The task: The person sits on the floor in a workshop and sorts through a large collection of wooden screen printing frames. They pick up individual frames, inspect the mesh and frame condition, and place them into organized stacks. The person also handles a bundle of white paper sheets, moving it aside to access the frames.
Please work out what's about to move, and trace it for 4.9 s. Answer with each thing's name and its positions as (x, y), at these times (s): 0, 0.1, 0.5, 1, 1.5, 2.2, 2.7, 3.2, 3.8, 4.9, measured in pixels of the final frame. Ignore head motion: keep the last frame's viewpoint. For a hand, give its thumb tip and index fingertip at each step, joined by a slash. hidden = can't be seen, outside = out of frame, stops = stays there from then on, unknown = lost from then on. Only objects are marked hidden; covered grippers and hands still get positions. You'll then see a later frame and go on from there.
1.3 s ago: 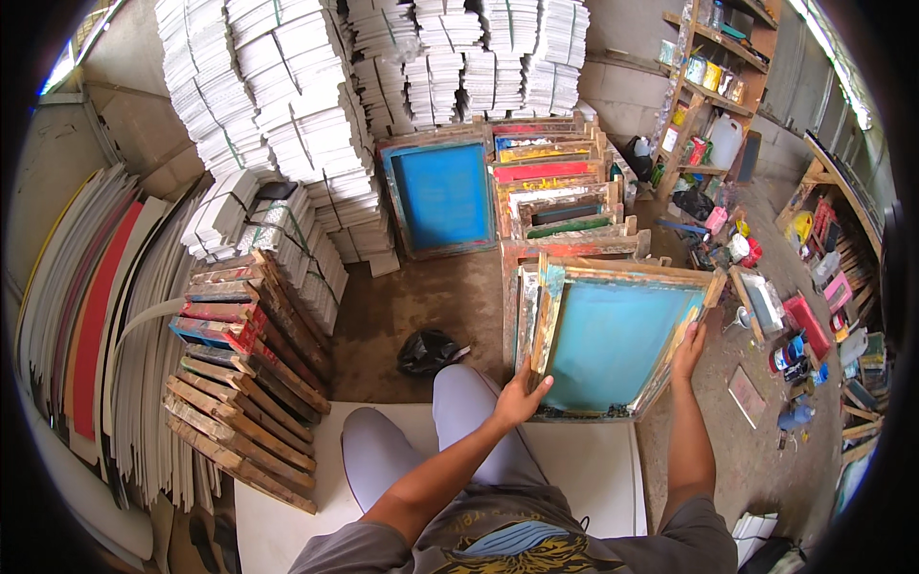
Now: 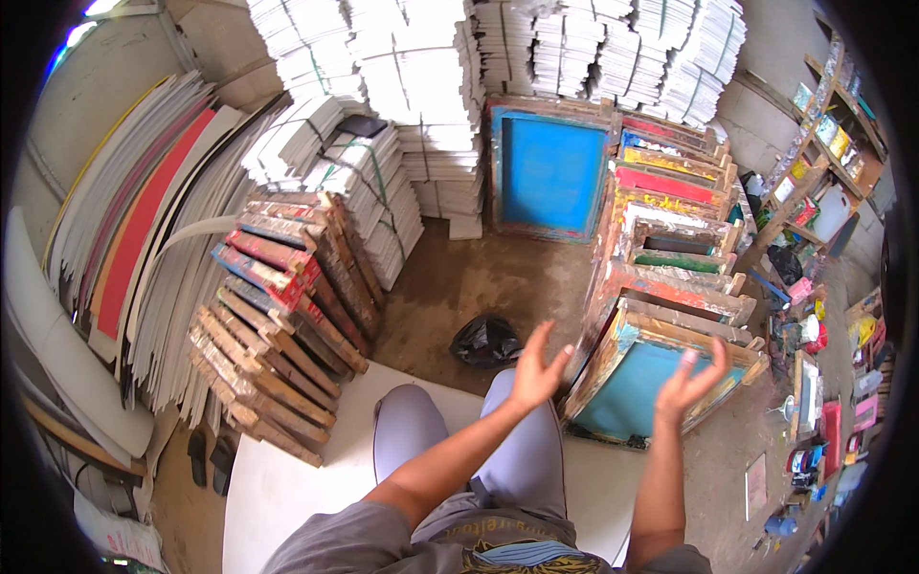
wooden screen frame with bright blue mesh: (549, 174) (549, 174) (549, 174) (550, 177) (544, 177) (453, 187) (386, 251) (381, 269) (396, 291) (691, 398)
left hand: (568, 350)/(548, 321) (561, 314)/(540, 286) (511, 203)/(492, 190) (487, 210)/(479, 207) (485, 225)/(481, 224) (392, 212)/(381, 208) (261, 288)/(285, 291) (257, 328)/(279, 321) (283, 338)/(300, 327) (612, 387)/(606, 350)
right hand: (692, 351)/(715, 339) (641, 302)/(666, 284) (523, 168)/(540, 150) (537, 140)/(542, 111) (540, 140)/(538, 117) (452, 130)/(435, 86) (538, 214)/(549, 180) (523, 244)/(534, 214) (507, 277)/(513, 260) (763, 441)/(751, 446)

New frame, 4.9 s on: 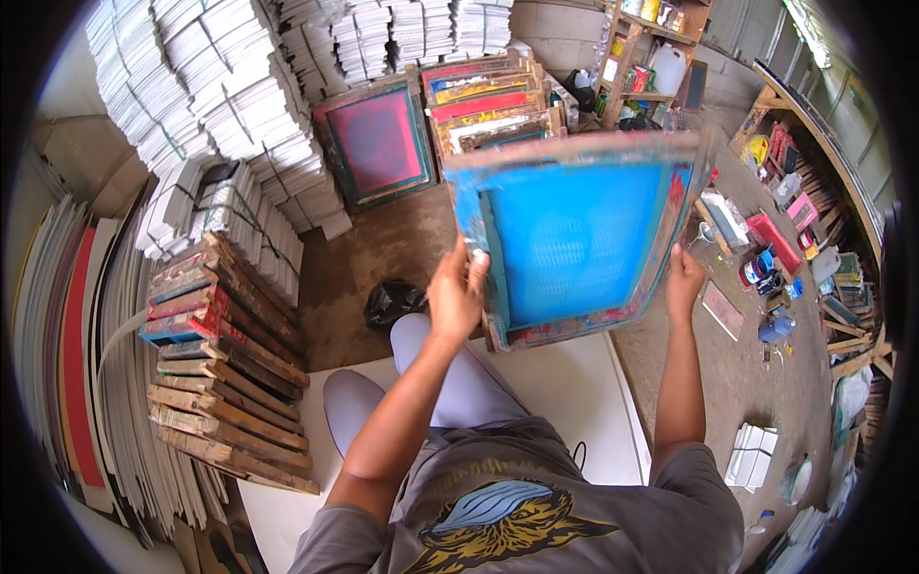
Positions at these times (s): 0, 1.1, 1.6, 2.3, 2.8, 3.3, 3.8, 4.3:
wooden screen frame with bright blue mesh: (577, 244) (554, 293) (574, 283) (558, 286) stops
wooden screen frame with pink and grey mesh: (376, 142) (376, 142) (376, 142) (376, 142) (376, 142) (367, 135) (363, 141) (318, 150)
left hand: (485, 256)/(466, 234) (453, 278)/(469, 278) (491, 278)/(503, 276) (469, 237)/(454, 225) (370, 150)/(355, 148) (342, 161)/(333, 163) (344, 182)/(338, 185) (305, 211)/(297, 211)
right hand: (676, 246)/(670, 258) (638, 260)/(618, 258) (645, 245)/(627, 244) (560, 212)/(575, 195) (385, 162)/(383, 136) (357, 123)/(357, 95) (368, 123)/(361, 110) (317, 112)/(294, 102)

